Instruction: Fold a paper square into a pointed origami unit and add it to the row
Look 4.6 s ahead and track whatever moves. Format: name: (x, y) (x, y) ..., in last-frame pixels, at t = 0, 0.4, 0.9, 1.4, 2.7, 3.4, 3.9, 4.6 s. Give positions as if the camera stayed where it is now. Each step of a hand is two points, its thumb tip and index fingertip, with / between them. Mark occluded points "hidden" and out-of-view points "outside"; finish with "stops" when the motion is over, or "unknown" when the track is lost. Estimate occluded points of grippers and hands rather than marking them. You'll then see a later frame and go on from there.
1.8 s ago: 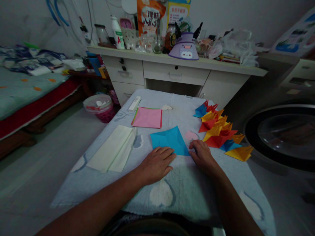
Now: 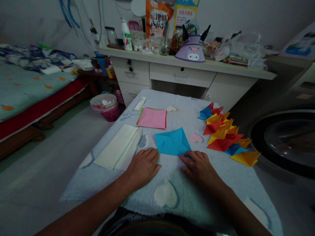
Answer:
left hand: (159, 165)/(160, 158) (158, 164)/(159, 158) (158, 153)/(159, 153) (157, 140)/(163, 135) (169, 163)/(168, 145) (165, 158)/(167, 159) (167, 153)/(165, 153) (167, 147)/(160, 149)
right hand: (183, 167)/(179, 157) (195, 170)/(192, 159) (177, 156)/(175, 143) (180, 151)/(174, 152) (188, 158)/(184, 158) (184, 159)/(182, 160) (186, 158)/(184, 158) (186, 154)/(187, 157)

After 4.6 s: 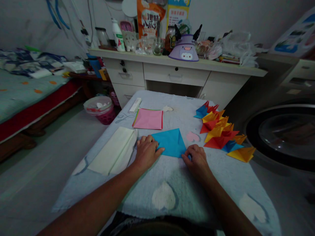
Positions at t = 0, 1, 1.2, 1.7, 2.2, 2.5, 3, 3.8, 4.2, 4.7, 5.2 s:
left hand: (164, 148)/(157, 150) (170, 166)/(172, 155) (171, 173)/(173, 156) (171, 173)/(173, 156) (172, 173)/(174, 156) (169, 172)/(170, 155) (159, 170)/(158, 155) (158, 168)/(156, 154) (158, 168)/(156, 154) (146, 153)/(152, 142) (152, 142)/(155, 137)
right hand: (183, 154)/(185, 157) (183, 155)/(185, 157) (183, 154)/(186, 157) (187, 155)/(188, 156) (177, 152)/(180, 140) (176, 152)/(181, 138) (186, 155)/(188, 138) (195, 154)/(193, 139) (170, 154)/(170, 144) (173, 153)/(168, 149) (184, 154)/(177, 153)

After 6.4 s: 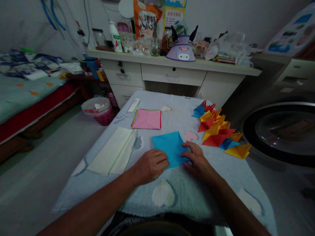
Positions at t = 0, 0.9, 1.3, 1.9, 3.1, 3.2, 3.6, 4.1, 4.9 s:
left hand: (166, 166)/(167, 166) (163, 153)/(157, 155) (163, 152)/(157, 153) (165, 158)/(171, 156) (157, 167)/(159, 160) (157, 166)/(158, 159) (156, 166)/(157, 159) (155, 165)/(156, 159) (153, 163)/(157, 157)
right hand: (184, 161)/(181, 158) (183, 157)/(185, 158) (183, 157)/(185, 158) (183, 157)/(185, 157) (168, 175)/(166, 158) (171, 175)/(169, 159) (183, 176)/(181, 161) (195, 175)/(192, 162) (187, 152)/(185, 143)

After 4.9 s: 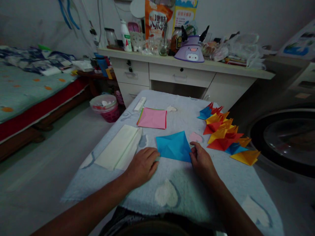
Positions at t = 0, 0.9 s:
left hand: (157, 162)/(161, 157) (161, 141)/(168, 139)

